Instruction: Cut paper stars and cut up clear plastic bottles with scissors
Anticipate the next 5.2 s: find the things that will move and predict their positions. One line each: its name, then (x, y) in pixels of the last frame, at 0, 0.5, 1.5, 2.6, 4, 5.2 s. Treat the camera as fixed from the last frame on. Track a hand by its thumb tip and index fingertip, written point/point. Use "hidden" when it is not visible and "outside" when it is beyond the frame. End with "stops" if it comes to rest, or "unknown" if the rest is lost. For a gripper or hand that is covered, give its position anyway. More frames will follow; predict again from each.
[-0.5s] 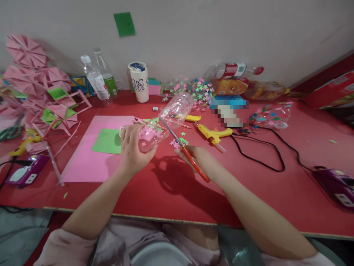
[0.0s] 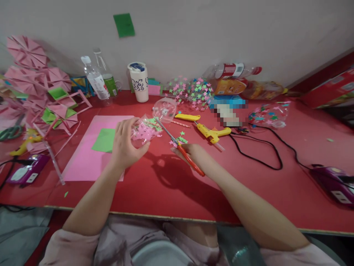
scissors with red and yellow handles: (179, 146) (179, 147) (199, 125) (184, 167) stops
clear plastic bottle bottom part: (142, 132) (133, 129) (152, 141) (154, 141) (113, 120) (106, 118)
left hand: (146, 140)/(141, 120) (142, 138)/(138, 120) (158, 151)/(159, 132) (158, 149)/(157, 131) (97, 114)/(122, 110) (93, 112)/(115, 113)
right hand: (170, 148)/(185, 157) (170, 149)/(183, 157) (201, 134)/(202, 132) (197, 159)/(199, 158) (163, 125)/(163, 126) (182, 128)/(180, 130)

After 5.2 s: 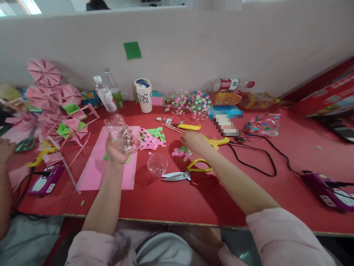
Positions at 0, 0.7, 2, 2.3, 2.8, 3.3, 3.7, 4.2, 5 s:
clear plastic bottle bottom part: (118, 133) (106, 132) (140, 156) (144, 151) (167, 138) (143, 139) (128, 128) (133, 131) (144, 139)
left hand: (108, 129)/(125, 128) (98, 130)/(111, 128) (131, 153)/(151, 148) (135, 151)/(150, 142) (159, 162)/(157, 140) (149, 145)/(144, 130) (137, 134)/(127, 128) (140, 136)/(131, 129) (149, 146)/(146, 132)
right hand: (184, 139)/(183, 140) (136, 143)/(133, 131) (154, 169)/(155, 169) (160, 167)/(160, 169) (171, 142)/(169, 145) (142, 141)/(141, 141) (150, 133)/(150, 122) (144, 152)/(143, 137) (151, 135)/(151, 135)

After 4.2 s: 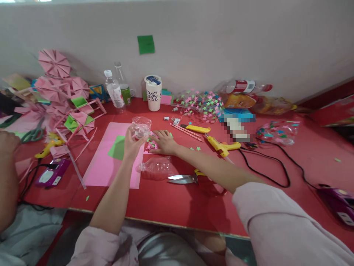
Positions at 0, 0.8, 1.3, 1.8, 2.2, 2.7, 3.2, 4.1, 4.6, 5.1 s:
clear plastic bottle bottom part: (141, 129) (152, 139) (153, 137) (153, 137) (154, 137) (153, 137) (152, 137) (154, 139) (153, 138) (146, 132)
pile of pink and green paper scraps: (156, 142) (158, 139) (156, 136) (155, 138) (157, 139) (158, 140) (162, 138) (161, 142) (157, 142) (150, 136)
left hand: (148, 135)/(140, 127) (156, 146)/(154, 132) (156, 145)/(152, 133) (156, 144)/(152, 133) (156, 145)/(153, 133) (156, 145)/(152, 132) (154, 144)/(150, 131) (156, 146)/(154, 131) (153, 146)/(153, 131) (152, 139)/(143, 127)
right hand: (150, 152)/(149, 136) (160, 135)/(159, 135) (155, 122)/(155, 124) (157, 124)/(157, 127) (155, 126)/(157, 134) (156, 125)/(157, 132) (169, 139)/(166, 124) (158, 132)/(159, 135) (162, 139)/(155, 142) (171, 129)/(163, 125)

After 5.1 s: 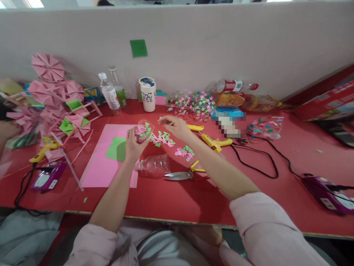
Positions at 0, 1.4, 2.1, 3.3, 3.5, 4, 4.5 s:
clear plastic bottle bottom part: (142, 132) (147, 138) (148, 139) (140, 130) stops
pile of pink and green paper scraps: (145, 134) (150, 136) (151, 139) (140, 131) stops
left hand: (148, 138)/(139, 127) (149, 143)/(146, 130) (151, 145)/(149, 132) (145, 137)/(136, 128) stops
right hand: (166, 128)/(158, 125) (153, 131)/(150, 129) (154, 134)/(153, 140) (164, 137)/(155, 135) (154, 145)/(149, 142) (152, 154)/(145, 150) (150, 147)/(150, 150)

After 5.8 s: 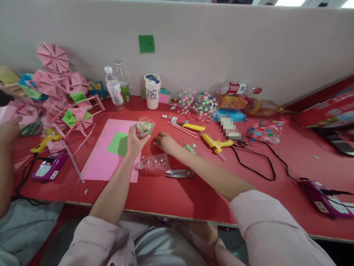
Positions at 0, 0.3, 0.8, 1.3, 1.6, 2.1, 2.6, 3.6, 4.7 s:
right hand: (156, 144)/(154, 142) (154, 145)/(154, 146) (163, 121)/(159, 119) (168, 130)/(162, 131) (162, 143)/(153, 143) (163, 142)/(155, 144) (165, 143)/(163, 145) (165, 144)/(161, 143) (159, 150)/(156, 142)

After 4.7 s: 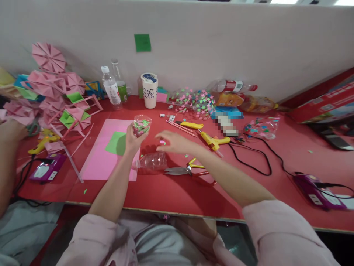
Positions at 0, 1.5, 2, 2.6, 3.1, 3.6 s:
clear plastic bottle top part: (152, 163) (189, 148) (187, 142) (181, 143) (178, 145) (177, 149)
clear plastic bottle bottom part: (142, 126) hidden (137, 99) stops
pile of pink and green paper scraps: (142, 126) hidden (137, 101) stops
right hand: (157, 147)/(155, 139) (194, 156)/(195, 136) (191, 155)/(194, 135) (185, 158)/(184, 137) (183, 158)/(183, 138) (180, 160)/(179, 141)

